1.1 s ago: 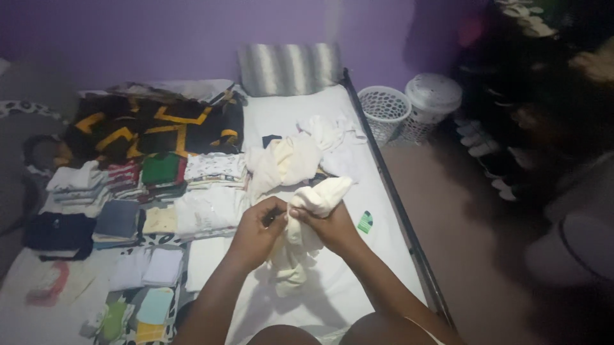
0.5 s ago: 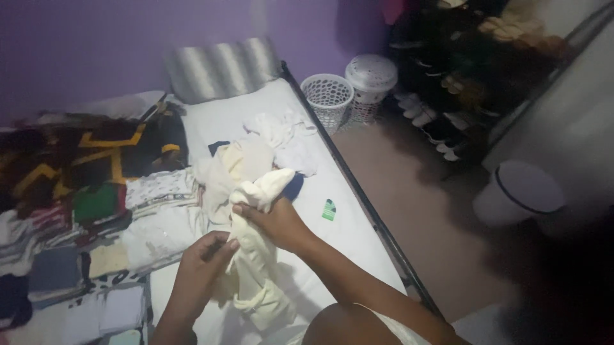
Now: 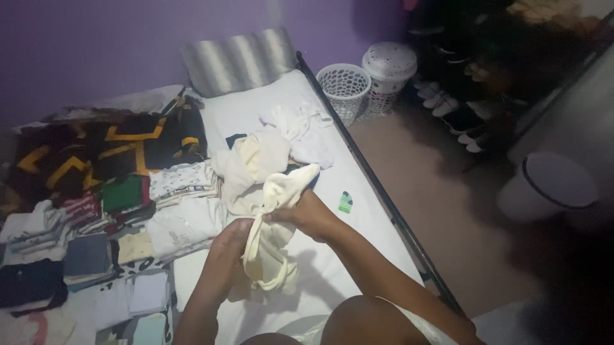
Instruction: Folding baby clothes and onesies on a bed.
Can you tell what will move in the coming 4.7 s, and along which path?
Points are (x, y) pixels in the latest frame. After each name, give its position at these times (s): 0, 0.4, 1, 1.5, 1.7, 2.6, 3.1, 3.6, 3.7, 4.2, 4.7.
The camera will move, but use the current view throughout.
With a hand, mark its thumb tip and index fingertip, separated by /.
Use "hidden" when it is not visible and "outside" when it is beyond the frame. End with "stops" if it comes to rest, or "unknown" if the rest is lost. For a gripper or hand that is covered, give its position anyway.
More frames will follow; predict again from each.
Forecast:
cream baby garment: (274, 228) (278, 231) (282, 226) (280, 230) (284, 235) (273, 247) (274, 213) (272, 228) (273, 240) (281, 258) (281, 249)
left hand: (247, 225)/(263, 229) (244, 224)/(271, 231) (261, 230)/(261, 228) (268, 238)/(264, 236) (265, 235)/(267, 234) (267, 229)/(274, 227) (266, 215)/(262, 210) (264, 223)/(267, 216) (265, 227)/(269, 219) (263, 227)/(269, 223) (272, 229)/(273, 221)
right hand: (267, 219)/(268, 200) (267, 213)/(267, 197) (274, 221)/(269, 199) (275, 221)/(270, 202) (269, 215)/(272, 198) (277, 221)/(284, 215) (272, 213)/(278, 209) (274, 220)/(272, 214) (271, 225)/(265, 213) (277, 235)/(273, 229) (279, 223)/(278, 216)

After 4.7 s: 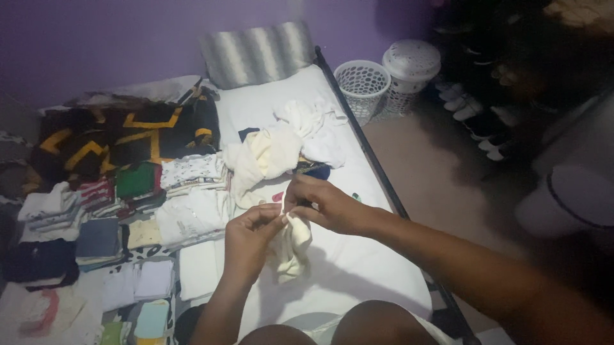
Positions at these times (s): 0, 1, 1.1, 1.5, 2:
cream baby garment: (292, 241) (291, 248) (292, 251) (290, 237) (291, 214)
left hand: (282, 220)/(285, 212) (285, 228)/(284, 226) (290, 225)/(288, 219) (275, 200)/(278, 205) (260, 193)/(265, 196)
right hand: (291, 215)/(290, 208) (292, 222)/(290, 213) (285, 218)/(282, 207) (300, 218)/(301, 212) (321, 193)/(329, 183)

